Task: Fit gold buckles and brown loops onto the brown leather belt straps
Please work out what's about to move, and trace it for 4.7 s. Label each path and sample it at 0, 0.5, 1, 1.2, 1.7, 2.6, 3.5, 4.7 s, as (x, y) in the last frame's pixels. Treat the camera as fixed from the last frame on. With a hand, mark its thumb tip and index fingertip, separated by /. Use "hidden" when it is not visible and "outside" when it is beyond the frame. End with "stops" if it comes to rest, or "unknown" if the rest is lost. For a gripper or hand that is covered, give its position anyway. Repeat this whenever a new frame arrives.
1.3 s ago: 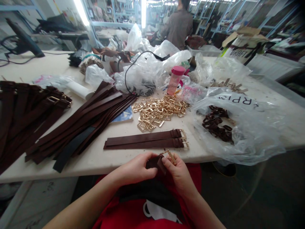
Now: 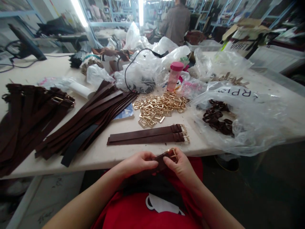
brown leather strap with gold buckle: (160, 162) (160, 161) (158, 166) (158, 169) (159, 173) (152, 138) (137, 139) (137, 139)
brown leather strap: hidden hidden hidden hidden hidden hidden (95, 109) (147, 148)
left hand: (158, 166)/(159, 166) (159, 170)/(160, 171) (158, 175)/(160, 175) (154, 178)/(160, 180) (157, 182)/(164, 184) (133, 125)/(132, 123) (106, 110)/(105, 107) (158, 139)/(160, 136)
right hand: (163, 158)/(168, 157) (164, 155)/(167, 154) (161, 162)/(164, 158) (162, 165)/(166, 161) (164, 170)/(166, 166) (180, 131)/(183, 125) (188, 136)/(191, 130) (208, 117)/(211, 114)

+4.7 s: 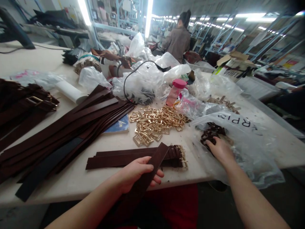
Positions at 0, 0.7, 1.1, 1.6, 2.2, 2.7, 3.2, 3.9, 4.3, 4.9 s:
brown leather strap: (143, 180) (154, 180) (156, 187) (160, 181) (151, 180) (155, 184) (150, 186) (134, 178) (125, 187) (147, 167)
brown leather loop: hidden (210, 141) (208, 139) (190, 153) (175, 161) (173, 165) (160, 175) hidden hidden hidden
gold buckle: hidden hidden hidden hidden hidden hidden hidden (161, 130) (164, 150) (162, 179)
left hand: (158, 170)/(160, 164) (165, 179)/(161, 177) (170, 186)/(163, 185) (173, 180)/(168, 183) (159, 178)/(159, 182) (161, 191)/(163, 194) (160, 175)/(161, 170) (146, 162)/(145, 168) (149, 165)/(146, 161) (154, 174)/(153, 168)
right hand: (208, 140)/(211, 137) (208, 142)/(207, 140) (209, 138)/(207, 138) (195, 151)/(195, 155) (174, 160)/(175, 164) (174, 169)/(172, 160) (158, 179)/(159, 165) (161, 132)/(160, 133) (169, 153)/(168, 156) (156, 192)/(157, 168)

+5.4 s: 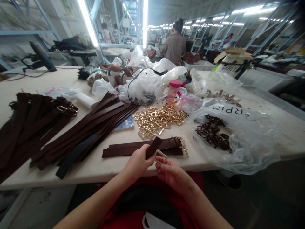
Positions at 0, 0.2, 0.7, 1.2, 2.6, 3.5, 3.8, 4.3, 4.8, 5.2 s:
brown leather strap: (150, 151) (150, 151) (154, 156) (159, 169) (163, 167) (164, 168) (163, 163) (165, 160) (160, 159) (160, 161)
gold buckle: (161, 156) (160, 157) (162, 163) (168, 159) (159, 169) (157, 171) (157, 160) (162, 162) (155, 159) (154, 161)
left hand: (155, 155)/(154, 151) (154, 156)/(153, 153) (160, 163)/(159, 160) (165, 170)/(167, 175) (163, 176)/(163, 180) (163, 176)/(161, 180) (166, 167)/(162, 170) (164, 167)/(166, 152) (165, 163)/(161, 163) (165, 165)/(160, 165)
right hand: (159, 167)/(156, 159) (158, 169)/(156, 166) (163, 162)/(162, 158) (170, 158)/(167, 154) (169, 166)/(164, 171) (166, 168)/(166, 166) (167, 168)/(163, 165) (167, 164)/(165, 158) (200, 141)/(198, 136) (204, 132)/(203, 133)

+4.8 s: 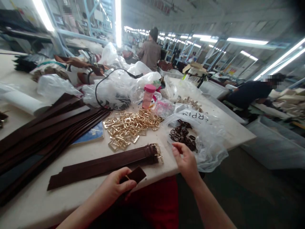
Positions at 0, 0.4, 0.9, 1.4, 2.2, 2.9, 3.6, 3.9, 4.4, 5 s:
brown leather strap: (133, 177) (132, 181) (129, 173) (128, 177) (126, 182) (121, 199) (129, 194) (130, 199) (131, 204) (130, 178)
gold buckle: (127, 178) (126, 182) (122, 176) (122, 179) (128, 181) (130, 189) (144, 180) (143, 183) (146, 189) (167, 167)
brown leather loop: hidden (178, 136) (140, 167) (136, 170) hidden hidden hidden hidden hidden hidden
left hand: (138, 182)/(135, 182) (138, 185)/(134, 185) (134, 177)/(132, 177) (132, 180)/(130, 183) (126, 187)/(131, 171) (128, 197)/(128, 180) (132, 197)/(135, 201) (135, 201)/(143, 196) (130, 209)/(134, 206) (123, 186)/(125, 171)
right hand: (174, 149)/(171, 144) (177, 137)/(176, 138) (141, 172)/(141, 162) (138, 173)/(140, 172) (133, 182)/(132, 172) (132, 199)/(131, 193) (136, 187)/(139, 181) (136, 189)/(131, 186) (137, 191)/(135, 190) (160, 163)/(154, 157)

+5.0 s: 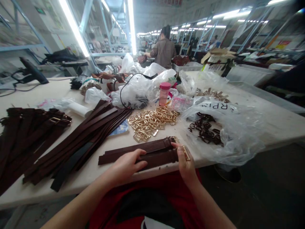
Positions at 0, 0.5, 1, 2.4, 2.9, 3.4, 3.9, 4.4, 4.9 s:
small stack of buckled brown straps: (142, 148) (149, 147) (151, 152) (11, 151) (25, 146) stops
brown leather strap: (152, 160) (149, 153) (152, 156) (21, 153) hidden hidden hidden hidden hidden
gold buckle: (185, 153) (177, 146) (177, 149) (52, 121) hidden hidden hidden hidden hidden
brown leather strap: hidden hidden hidden hidden hidden (91, 126) (96, 127) (142, 181) (146, 170)
left hand: (147, 164)/(148, 155) (153, 157)/(149, 144) (155, 162)/(147, 151) (35, 138)/(31, 142) (39, 144)/(31, 140) (99, 122)/(96, 120) (107, 125)/(108, 125) (153, 166)/(155, 166) (136, 170)/(135, 182)
right hand: (178, 150)/(172, 145) (176, 143)/(175, 138) (175, 146)/(173, 141) unknown

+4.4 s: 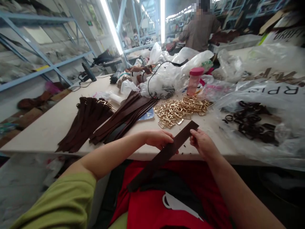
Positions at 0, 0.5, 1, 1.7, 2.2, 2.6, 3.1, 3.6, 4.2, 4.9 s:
brown leather strap: (164, 155) (168, 149) (168, 142) (169, 141) (170, 143) (173, 141) (176, 141) (172, 138) (165, 142) (169, 142)
brown leather loop: hidden hidden hidden (236, 121) (237, 117) (192, 131) (189, 136) hidden hidden hidden
gold buckle: hidden hidden hidden hidden hidden hidden hidden hidden (183, 113) (181, 136)
left hand: (176, 144)/(177, 144) (159, 145)/(158, 156) (180, 139)/(178, 141) (177, 137)/(176, 141) (177, 139)/(177, 143) (177, 139)/(177, 145) (178, 140)/(177, 146) (178, 134)/(180, 135) (172, 139)/(173, 140) (176, 138)/(177, 144)
right hand: (189, 130)/(191, 132) (203, 132)/(207, 136) (202, 129)/(201, 131) (237, 123)/(238, 124) (235, 118)/(232, 120) (194, 130)/(192, 127) (190, 133)/(187, 132) (180, 136)/(185, 130) (183, 114)/(184, 113) (181, 131)/(176, 132)

